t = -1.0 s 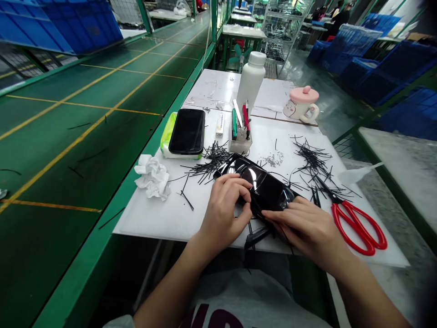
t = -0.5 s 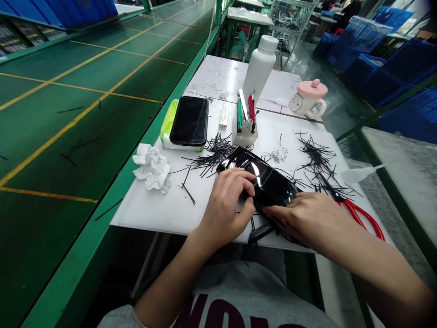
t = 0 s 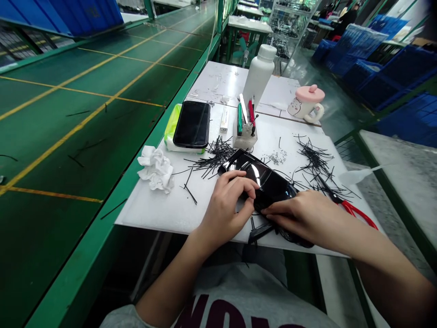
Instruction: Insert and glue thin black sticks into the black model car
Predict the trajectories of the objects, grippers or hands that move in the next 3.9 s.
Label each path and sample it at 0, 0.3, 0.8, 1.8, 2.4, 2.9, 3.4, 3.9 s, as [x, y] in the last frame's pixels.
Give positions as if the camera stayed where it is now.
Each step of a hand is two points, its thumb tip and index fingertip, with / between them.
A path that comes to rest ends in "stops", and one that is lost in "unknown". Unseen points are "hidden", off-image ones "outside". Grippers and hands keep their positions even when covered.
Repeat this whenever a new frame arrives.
red-handled scissors: [345, 205] [345, 205] [345, 205] [364, 211] [318, 232] [311, 231] [312, 232] [315, 230]
thin black stick: [258, 209] [270, 211] [274, 208] [267, 193] stops
left hand: [250, 197]/[255, 203] [266, 207]/[272, 213] [270, 206]/[264, 213] [257, 192]/[246, 200] [258, 194]/[245, 201] stops
right hand: [274, 214]/[264, 218] [281, 214]/[271, 218] [282, 207]/[273, 211] [358, 230]/[375, 205] [317, 246]/[315, 222] [316, 244]/[310, 224] [315, 244]/[310, 224] [323, 248]/[319, 225]

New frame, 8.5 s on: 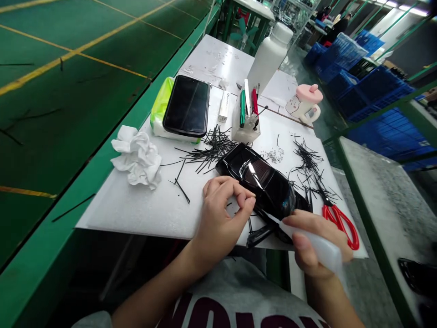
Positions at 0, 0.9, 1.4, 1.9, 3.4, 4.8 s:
translucent glue bottle: [315, 246] [302, 239] [301, 239] [301, 238] [335, 174] [340, 179]
flat black pry tool: [310, 200] [310, 200] [310, 200] [310, 200] [310, 200] [361, 220]
thin black stick: [256, 201] [256, 202] [256, 202] [256, 202] hidden [279, 201]
left hand: [247, 198]/[239, 212] [246, 199]/[240, 213] [247, 200]/[240, 213] [246, 199]/[239, 213] [250, 198]/[247, 212] [266, 200]/[261, 209]
right hand: [283, 225]/[281, 218] [277, 222]/[270, 223] [277, 222]/[271, 222] [276, 221]/[271, 222] [328, 174]/[329, 170] [309, 214]/[321, 209]

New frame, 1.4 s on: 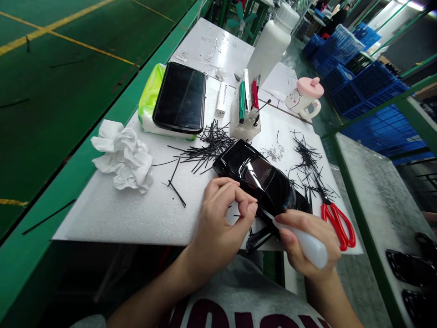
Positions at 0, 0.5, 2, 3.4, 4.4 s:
translucent glue bottle: [306, 244] [306, 244] [334, 172] [339, 177] [339, 177]
flat black pry tool: [309, 200] [309, 200] [309, 200] [370, 225] [333, 244]
thin black stick: [259, 206] [259, 206] hidden [283, 204] hidden
left hand: [249, 203]/[242, 219] [248, 203]/[241, 219] [252, 202]/[249, 218] [269, 203]/[264, 214] [256, 199]/[259, 191]
right hand: [280, 227]/[274, 228] [280, 226]/[275, 228] [328, 172]/[328, 168] [315, 219]/[329, 214] [291, 230]/[294, 233]

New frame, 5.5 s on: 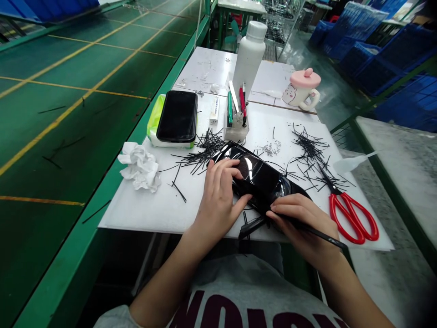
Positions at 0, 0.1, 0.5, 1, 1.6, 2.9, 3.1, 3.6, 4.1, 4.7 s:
flat black pry tool: [311, 230] [310, 229] [309, 231] [302, 222] [311, 223] [306, 221] [312, 221] [301, 223] [312, 218] [354, 154]
thin metal needle tool: hidden hidden hidden hidden [241, 111] [241, 111] [241, 111] [241, 111] [241, 111] [252, 104]
left hand: [246, 193]/[243, 183] [246, 193]/[243, 183] [246, 192]/[242, 183] [245, 193]/[242, 183] [243, 193]/[242, 184] [240, 192]/[241, 185] stops
right hand: [271, 216]/[271, 216] [271, 216]/[271, 216] [271, 216]/[269, 217] [266, 211]/[263, 220] [270, 213]/[268, 216] [269, 211]/[267, 214] [273, 212]/[272, 215] [264, 210]/[262, 215] [271, 208]/[271, 212] [328, 171]/[342, 180]

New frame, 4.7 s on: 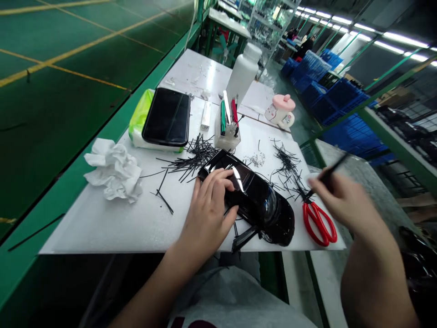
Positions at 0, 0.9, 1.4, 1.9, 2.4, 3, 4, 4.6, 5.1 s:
flat black pry tool: [328, 173] [283, 190] stops
thin metal needle tool: [253, 120] [278, 112] [298, 211] [272, 218] [271, 220] [337, 176] hidden hidden hidden
left hand: [231, 203]/[235, 197] [227, 206]/[232, 198] [229, 206]/[236, 196] [229, 206]/[237, 196] [229, 206]/[237, 196] [236, 231]/[234, 211] [223, 208]/[222, 197] [220, 207]/[213, 198] [213, 205]/[208, 206]
right hand: [308, 186]/[318, 194] [298, 92]/[299, 112] [324, 206]/[326, 223] [275, 222]/[279, 230] [272, 225]/[276, 230] [317, 174]/[323, 182] [257, 227]/[253, 226] [261, 235]/[257, 233] [256, 240]/[249, 235]

